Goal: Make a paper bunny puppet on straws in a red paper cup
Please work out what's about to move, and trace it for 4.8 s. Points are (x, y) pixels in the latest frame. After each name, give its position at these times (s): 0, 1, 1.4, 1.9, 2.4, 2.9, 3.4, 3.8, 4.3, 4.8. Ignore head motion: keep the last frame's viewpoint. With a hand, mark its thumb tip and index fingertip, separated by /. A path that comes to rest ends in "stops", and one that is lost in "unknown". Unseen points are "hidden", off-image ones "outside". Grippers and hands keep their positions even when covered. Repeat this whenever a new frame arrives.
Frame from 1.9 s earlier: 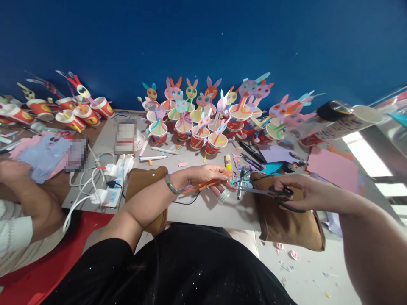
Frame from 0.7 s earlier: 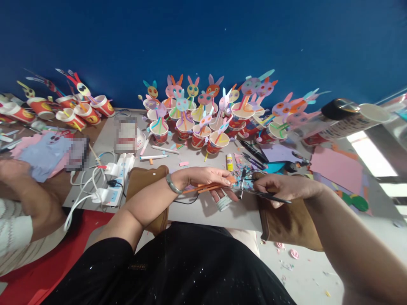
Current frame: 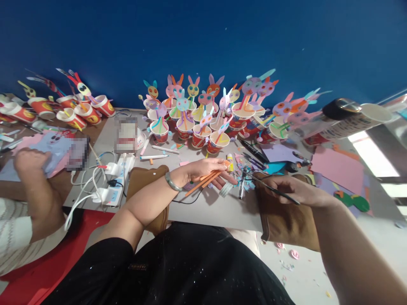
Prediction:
black-handled scissors: (273, 190) (227, 206) stops
orange straws with paper strip: (205, 181) (206, 181) (206, 182) (204, 183) (205, 185) (205, 183) (209, 179) (210, 180) (213, 177) (212, 177)
roll of tape: (226, 189) (228, 187) (228, 187) (226, 193) (222, 197) (225, 192) (233, 182) (236, 181) (257, 166) (248, 169)
right hand: (274, 197)/(281, 196) (234, 186)/(236, 183) (231, 182)/(232, 184) (233, 184)/(234, 184) (235, 194)/(231, 197) (236, 188)/(233, 188) (231, 183)/(235, 179) (236, 185)/(239, 178) (261, 166)/(255, 161) (243, 163)/(244, 161)

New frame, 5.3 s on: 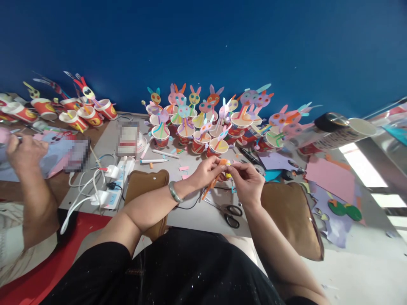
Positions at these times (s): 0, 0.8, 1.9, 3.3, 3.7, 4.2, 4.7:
orange straws with paper strip: (213, 180) (213, 180) (221, 182) (225, 178) (225, 177) (226, 179) (226, 182)
left hand: (233, 165)/(223, 166) (232, 169)/(223, 169) (233, 176)/(228, 178) (236, 179)/(234, 181) (237, 180)/(234, 181) (237, 182)/(235, 183) (237, 186)/(232, 189)
right hand: (228, 166)/(230, 167) (227, 164)/(228, 166) (232, 164)/(225, 168) (238, 165)/(237, 163) (239, 164)/(235, 166) (239, 162)/(235, 167) (231, 167)/(234, 173)

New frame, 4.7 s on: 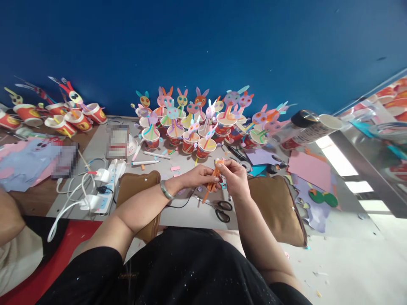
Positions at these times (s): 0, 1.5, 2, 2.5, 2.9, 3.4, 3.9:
orange straws with paper strip: (214, 178) (219, 172) (220, 170) (220, 172) (218, 174) (221, 172) (219, 166)

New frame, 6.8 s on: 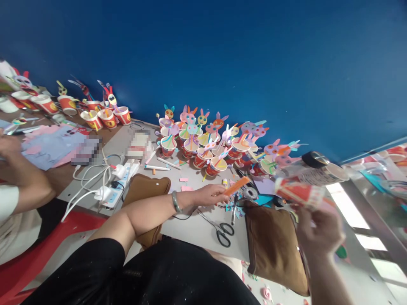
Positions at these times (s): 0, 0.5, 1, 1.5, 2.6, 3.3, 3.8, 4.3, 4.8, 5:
orange straws with paper strip: (231, 189) (237, 203) (233, 196) (230, 186) (225, 174) (238, 190) (276, 203) (203, 202) (198, 193) (198, 193)
red paper cup: (301, 193) (233, 213) (235, 217) (235, 205) (240, 187) (232, 197) (232, 180) (233, 173) (231, 175) (229, 178)
left hand: (231, 199)/(228, 204) (234, 216)/(233, 219) (235, 208)/(228, 211) (232, 197)/(229, 202) (229, 183)/(224, 190) (230, 200)/(223, 200) (226, 185)/(222, 185) (222, 183)/(223, 180) (226, 185)/(221, 181) (229, 190)/(223, 185)
right hand: (300, 205)/(306, 207) (236, 218)/(236, 217) (261, 208)/(264, 210) (257, 209)/(261, 217) unknown

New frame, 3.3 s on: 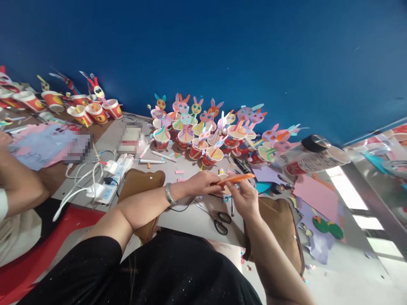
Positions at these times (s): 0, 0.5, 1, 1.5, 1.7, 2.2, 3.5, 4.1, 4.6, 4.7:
orange straws with paper strip: (233, 180) (271, 190) (198, 194) (194, 185) stops
red paper cup: (228, 186) (227, 169) (226, 163) (225, 164) (224, 167) (224, 174) (223, 175) (222, 173) (219, 174) (216, 168)
small black and yellow snips: hidden hidden hidden hidden hidden hidden (255, 171) (239, 186) (237, 185) (235, 183)
left hand: (225, 189)/(219, 190) (220, 175)/(216, 175) (215, 173)/(217, 170) (220, 175)/(215, 171) (223, 180)/(218, 175) (223, 185)/(222, 181) (226, 178)/(218, 176) (224, 172)/(217, 168) (228, 183)/(229, 175) (221, 167)/(226, 171)
right hand: (228, 180)/(225, 181) (271, 188)/(265, 194) (201, 189)/(198, 186) (227, 205)/(228, 205) (229, 211)/(230, 213) (241, 177)/(244, 175) (244, 169)/(248, 167) (222, 185)/(231, 173) (225, 184)/(224, 176) (229, 183)/(223, 179)

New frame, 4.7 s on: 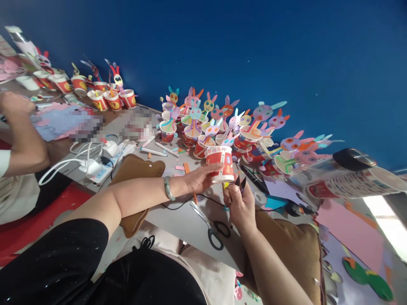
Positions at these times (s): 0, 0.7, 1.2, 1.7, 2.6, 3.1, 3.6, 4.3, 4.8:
small black and yellow snips: (240, 186) (222, 188) (223, 187) (222, 187) (222, 191) (224, 192) (224, 193) (225, 190) (226, 189)
left hand: (225, 162)/(231, 170) (222, 152)/(232, 166) (219, 152)/(232, 168) (223, 154)/(233, 167) (223, 154)/(230, 172) (222, 155)/(231, 173) (226, 157)/(231, 173) (229, 160)/(230, 169) (233, 171)/(231, 167)
right hand: (232, 183)/(226, 180) (222, 188)/(218, 201) (225, 186)/(219, 200) stops

